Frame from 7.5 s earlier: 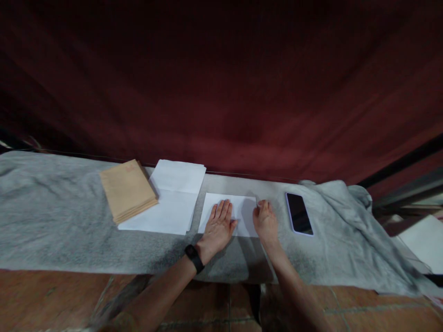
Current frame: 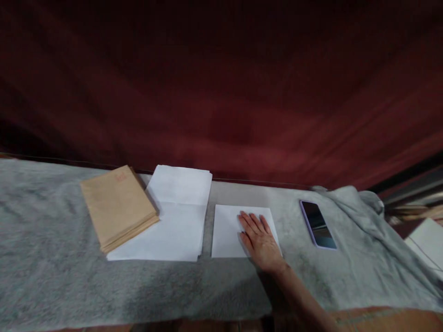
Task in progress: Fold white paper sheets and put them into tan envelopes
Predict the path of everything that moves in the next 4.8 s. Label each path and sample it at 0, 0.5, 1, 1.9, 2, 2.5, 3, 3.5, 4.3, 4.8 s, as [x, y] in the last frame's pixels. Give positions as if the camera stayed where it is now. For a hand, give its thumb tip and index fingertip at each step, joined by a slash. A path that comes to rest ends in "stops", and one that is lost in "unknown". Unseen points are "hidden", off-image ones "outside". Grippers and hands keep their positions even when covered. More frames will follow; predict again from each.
right hand: [244, 235]/[239, 217] [243, 235]/[240, 217] [242, 234]/[239, 219] [255, 224]/[256, 209] [261, 224]/[264, 209] [246, 222]/[244, 209] [257, 223]/[262, 208] [257, 226]/[258, 211] [252, 232]/[257, 215] [246, 238]/[246, 219]

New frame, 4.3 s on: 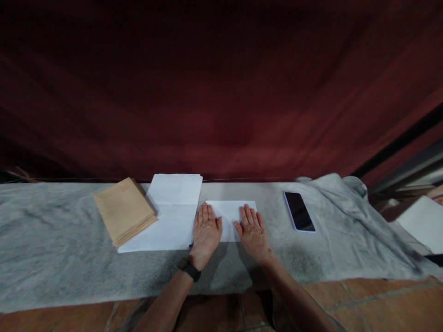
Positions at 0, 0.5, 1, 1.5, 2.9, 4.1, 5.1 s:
folded white paper sheet: [231, 220] [232, 220] [231, 221] [231, 221] [232, 220] [251, 200] [233, 222]
left hand: [218, 219]/[210, 207] [218, 219]/[213, 205] [229, 229]/[226, 214] [237, 247]/[235, 227] [211, 220]/[208, 210] [217, 211]/[212, 205] [213, 220]/[209, 200]
right hand: [237, 223]/[242, 209] [231, 229]/[230, 213] [236, 220]/[233, 208] [232, 214]/[230, 203] [232, 239]/[232, 219] [258, 207]/[251, 203] [262, 222]/[260, 213]

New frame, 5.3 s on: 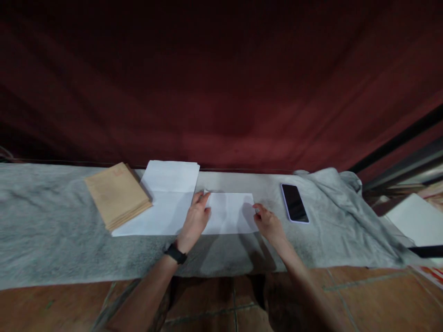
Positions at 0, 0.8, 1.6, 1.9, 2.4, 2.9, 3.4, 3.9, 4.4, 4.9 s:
left hand: [207, 208]/[211, 193] [230, 221]/[233, 203] [217, 214]/[213, 199] [215, 212]/[212, 197] [223, 210]/[221, 196] [218, 209]/[212, 195] [216, 204]/[207, 192] [215, 204]/[205, 193] [221, 210]/[216, 196] [230, 215]/[230, 202]
right hand: [259, 216]/[253, 207] [226, 211]/[224, 200] [244, 211]/[251, 198] [248, 207]/[255, 197] [229, 209]/[231, 197] [243, 207]/[250, 195] [235, 211]/[239, 198] stops

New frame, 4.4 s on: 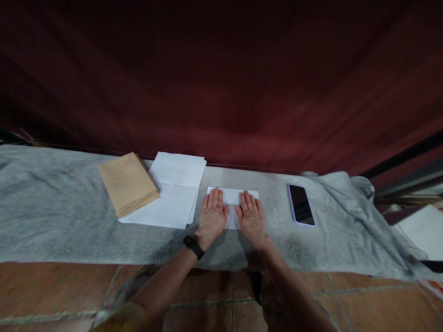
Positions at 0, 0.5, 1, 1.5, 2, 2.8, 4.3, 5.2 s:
left hand: [226, 206]/[221, 191] [234, 212]/[235, 198] [230, 207]/[225, 193] [229, 204]/[224, 191] [231, 211]/[233, 198] [234, 223]/[236, 207] [232, 223]/[230, 204] [227, 217]/[235, 208]
right hand: [237, 208]/[241, 194] [240, 208]/[243, 195] [240, 208]/[244, 196] [239, 209]/[240, 196] [235, 210]/[235, 197] [238, 220]/[237, 203] [259, 208]/[258, 204] [250, 212]/[249, 207]

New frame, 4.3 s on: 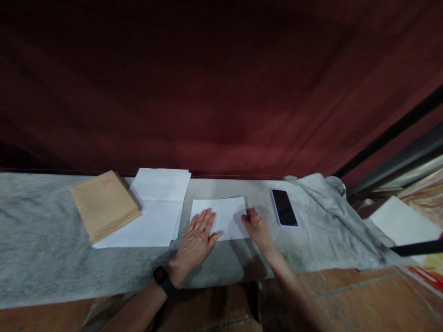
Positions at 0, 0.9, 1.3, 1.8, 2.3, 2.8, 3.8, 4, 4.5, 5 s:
folded white paper sheet: [219, 219] [216, 216] [219, 205] [225, 222] [221, 228] [221, 219] [220, 233] [220, 234] [218, 235] [217, 235]
left hand: [219, 235]/[216, 215] [213, 229]/[221, 218] [203, 215]/[212, 207] [199, 222]/[212, 220] [197, 241]/[213, 239] [204, 232]/[208, 234] [220, 235]/[217, 216] [220, 234]/[217, 215] [218, 235]/[218, 215] [216, 238]/[217, 219]
right hand: [245, 216]/[245, 213] [235, 221]/[234, 216] [247, 210]/[244, 208] [240, 222]/[240, 216] [242, 235]/[231, 231] [238, 228]/[233, 226] [218, 210]/[213, 201] [216, 204]/[212, 196] [218, 200]/[214, 195] [223, 198]/[229, 187]

